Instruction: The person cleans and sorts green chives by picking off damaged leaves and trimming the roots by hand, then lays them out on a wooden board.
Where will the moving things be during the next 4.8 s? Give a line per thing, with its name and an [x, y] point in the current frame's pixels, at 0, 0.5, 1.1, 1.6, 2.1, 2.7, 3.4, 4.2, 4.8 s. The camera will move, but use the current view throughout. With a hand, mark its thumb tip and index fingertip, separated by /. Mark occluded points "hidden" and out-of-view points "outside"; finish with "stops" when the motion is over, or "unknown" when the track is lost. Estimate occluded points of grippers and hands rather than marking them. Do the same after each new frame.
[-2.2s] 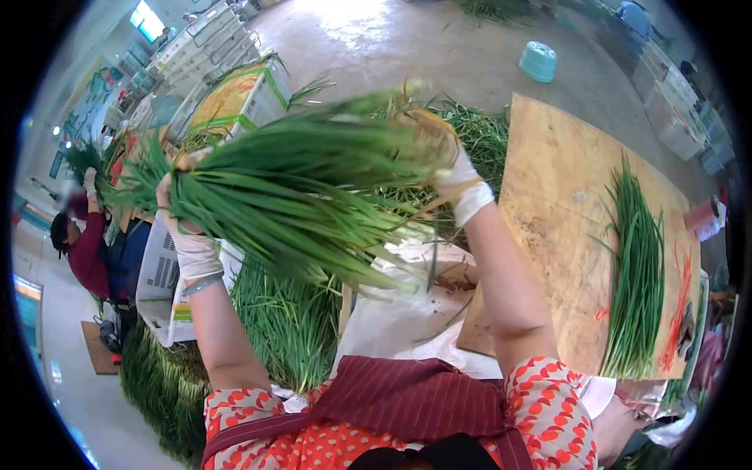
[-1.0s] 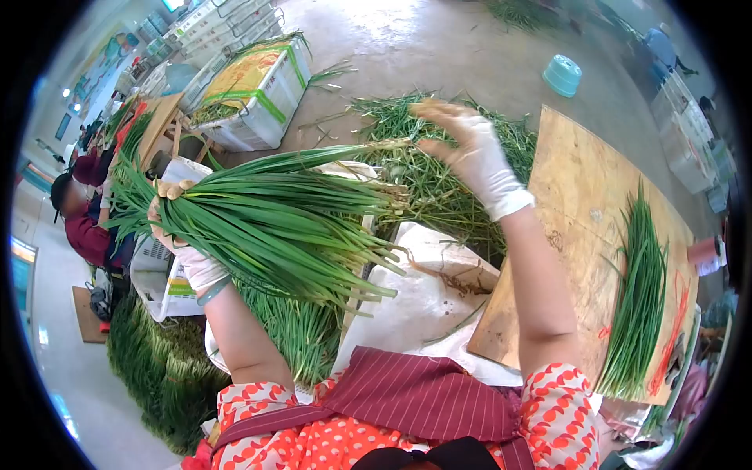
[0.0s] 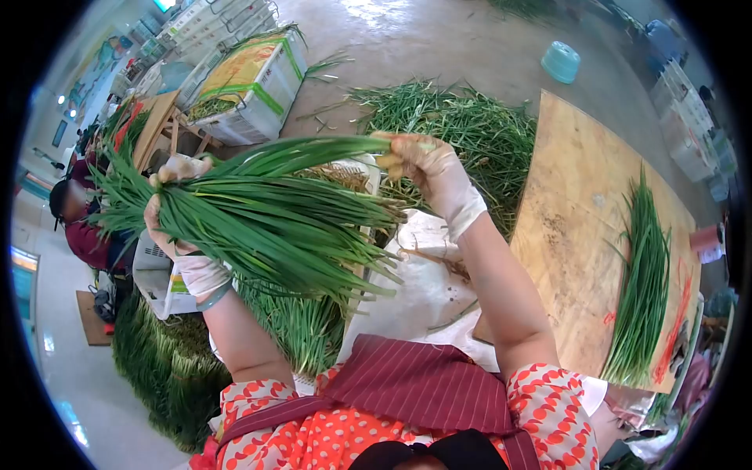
large bunch of green chives: [259, 216] [255, 234] [244, 247] [250, 248] [237, 271] [236, 263] [236, 264] [228, 261] [230, 245]
left hand: [155, 208]/[159, 177] [148, 228]/[147, 209] [132, 255]/[124, 244] [131, 255]/[123, 245] [115, 281]/[111, 277] [120, 290]/[105, 275] [118, 278]/[107, 259] [114, 276]/[106, 264] [137, 248]/[132, 227]
right hand: [394, 146]/[377, 139] [386, 121]/[376, 139] [335, 192]/[332, 195] [398, 167]/[400, 133] [367, 211]/[359, 208] [365, 161]/[352, 167] [366, 210]/[349, 174] [430, 178]/[432, 150] [424, 133]/[397, 123]

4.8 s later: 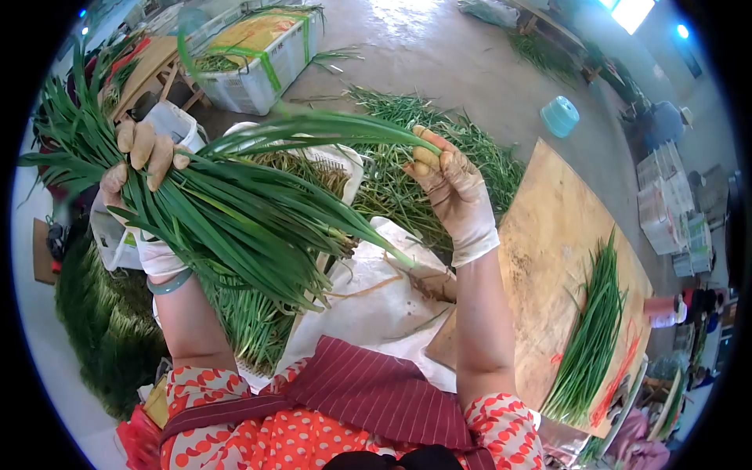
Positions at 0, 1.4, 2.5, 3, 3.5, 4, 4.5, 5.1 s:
large bunch of green chives: [226, 209] [245, 218] [231, 226] [222, 227] [221, 210] [221, 212] [221, 204] [228, 202]
left hand: [119, 182]/[121, 156] [139, 199]/[141, 176] [104, 202]/[96, 180] [82, 236]/[71, 208] [99, 176]/[97, 152] [102, 159]/[109, 141] [111, 162]/[114, 144] [124, 146]/[126, 145]
right hand: [451, 153]/[423, 135] [453, 156]/[440, 152] [386, 236]/[378, 226] [404, 193]/[411, 157] [360, 211]/[351, 215] [345, 221]/[339, 209] [360, 216]/[355, 183] [395, 182]/[380, 179]

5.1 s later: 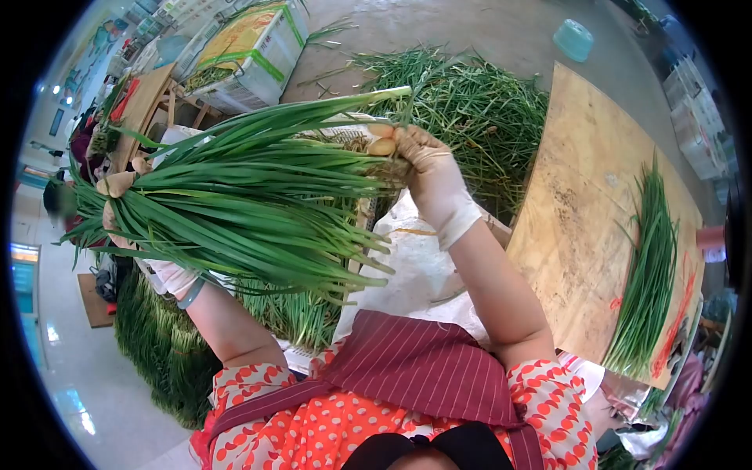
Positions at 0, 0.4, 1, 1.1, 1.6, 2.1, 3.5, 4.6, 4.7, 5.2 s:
left hand: [120, 183]/[121, 181] [123, 197]/[119, 202] [116, 205]/[117, 197] [119, 205]/[119, 198] [117, 211]/[119, 203] [122, 217]/[123, 210] [124, 191]/[132, 191] [107, 216]/[115, 196] [106, 213]/[112, 194] [106, 202]/[105, 198]
right hand: [397, 133]/[382, 133] [472, 115]/[458, 107] [382, 139]/[372, 129] [382, 135]/[371, 126] [439, 99]/[422, 112] [375, 151]/[362, 131] [355, 147]/[344, 144] [409, 116]/[399, 117] [445, 98]/[435, 103] [343, 185]/[339, 147]

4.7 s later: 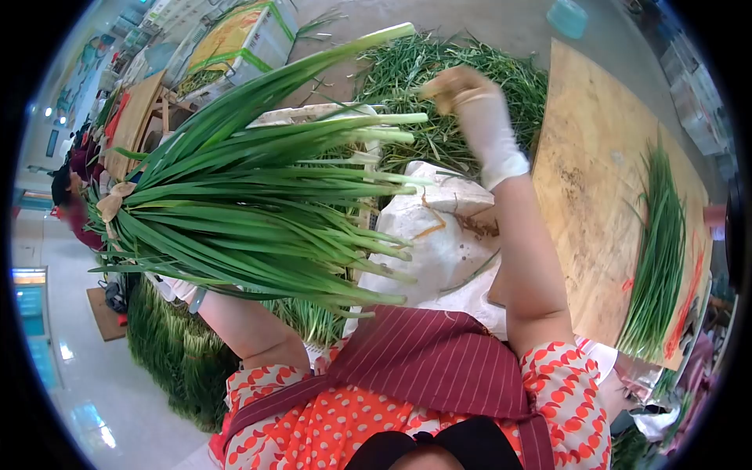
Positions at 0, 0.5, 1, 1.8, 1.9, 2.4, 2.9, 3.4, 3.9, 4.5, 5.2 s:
large bunch of green chives: [240, 202] [237, 195] [227, 200] [230, 200] [229, 201] [235, 199] [244, 190] [229, 192] [192, 196] [278, 119] [265, 69]
left hand: [101, 227]/[105, 208] [102, 215]/[99, 212] [100, 229]/[98, 224] [93, 223]/[96, 215] [94, 221]/[96, 213] [92, 218]/[95, 208] [96, 233]/[103, 222] [97, 233]/[106, 217] [98, 218]/[100, 203] [111, 106]/[142, 68] [103, 61]/[117, 38]
right hand: [441, 78]/[431, 84] [340, 176]/[334, 138] [452, 116]/[451, 106] [475, 116]/[463, 116] [497, 100]/[477, 83] [368, 154]/[357, 159] [359, 113]/[343, 128] [357, 161]/[349, 156] [348, 207]/[335, 184] [458, 168]/[444, 163] [408, 139]/[396, 97]

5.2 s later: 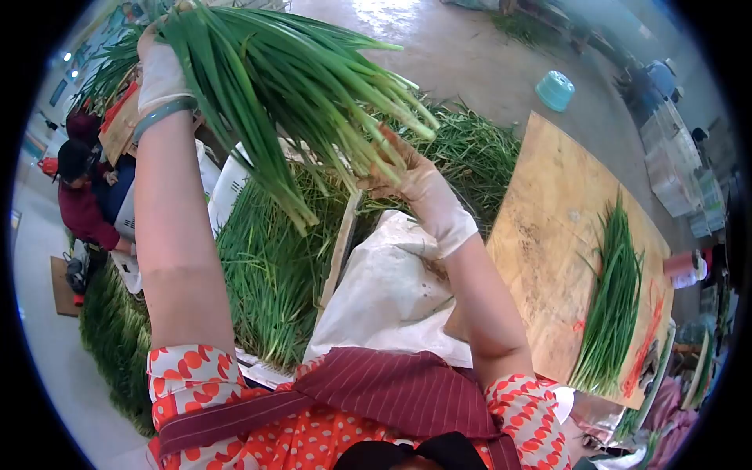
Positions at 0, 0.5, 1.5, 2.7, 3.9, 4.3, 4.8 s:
large bunch of green chives: [280, 85] [268, 90] [269, 119] [256, 139] [250, 138] [249, 133] [248, 124]
left hand: [158, 22]/[177, 8] [162, 28]/[176, 18] [174, 49]/[192, 37] [172, 72]/[192, 63] [153, 97]/[169, 86] [158, 87]/[173, 79] [154, 81]/[166, 74]
right hand: [379, 168]/[379, 134] [472, 163]/[475, 151] [511, 127]/[502, 125] [264, 145]/[261, 102] [586, 254]/[554, 255] [420, 189]/[425, 125] [440, 206]/[438, 199]

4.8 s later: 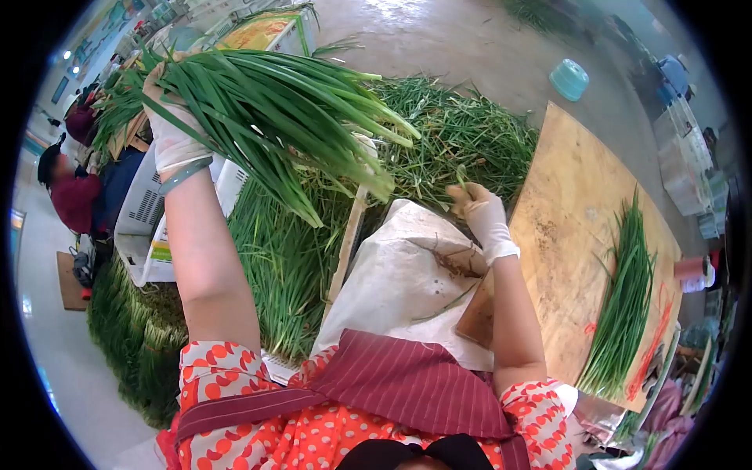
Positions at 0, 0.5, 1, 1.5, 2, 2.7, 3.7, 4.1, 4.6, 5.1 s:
large bunch of green chives: [270, 112] [286, 104] [278, 107] [258, 117] [242, 153] [395, 113] [309, 148] [293, 151] [270, 169] [262, 172]
left hand: [167, 67]/[181, 60] [179, 49]/[193, 45] [170, 51]/[184, 46] [168, 81]/[191, 67] [150, 107]/[168, 91] outside [227, 126]/[195, 92] [189, 134]/[178, 120] [165, 151]/[163, 133] [148, 160]/[152, 138]
right hand: [462, 198]/[460, 191] [393, 152]/[380, 146] [420, 168]/[414, 166] [395, 239]/[397, 226] [469, 159]/[477, 131] [379, 63]/[375, 43] [432, 180]/[424, 173] [469, 187]/[442, 188] [486, 148]/[497, 135] [454, 135]/[438, 135]

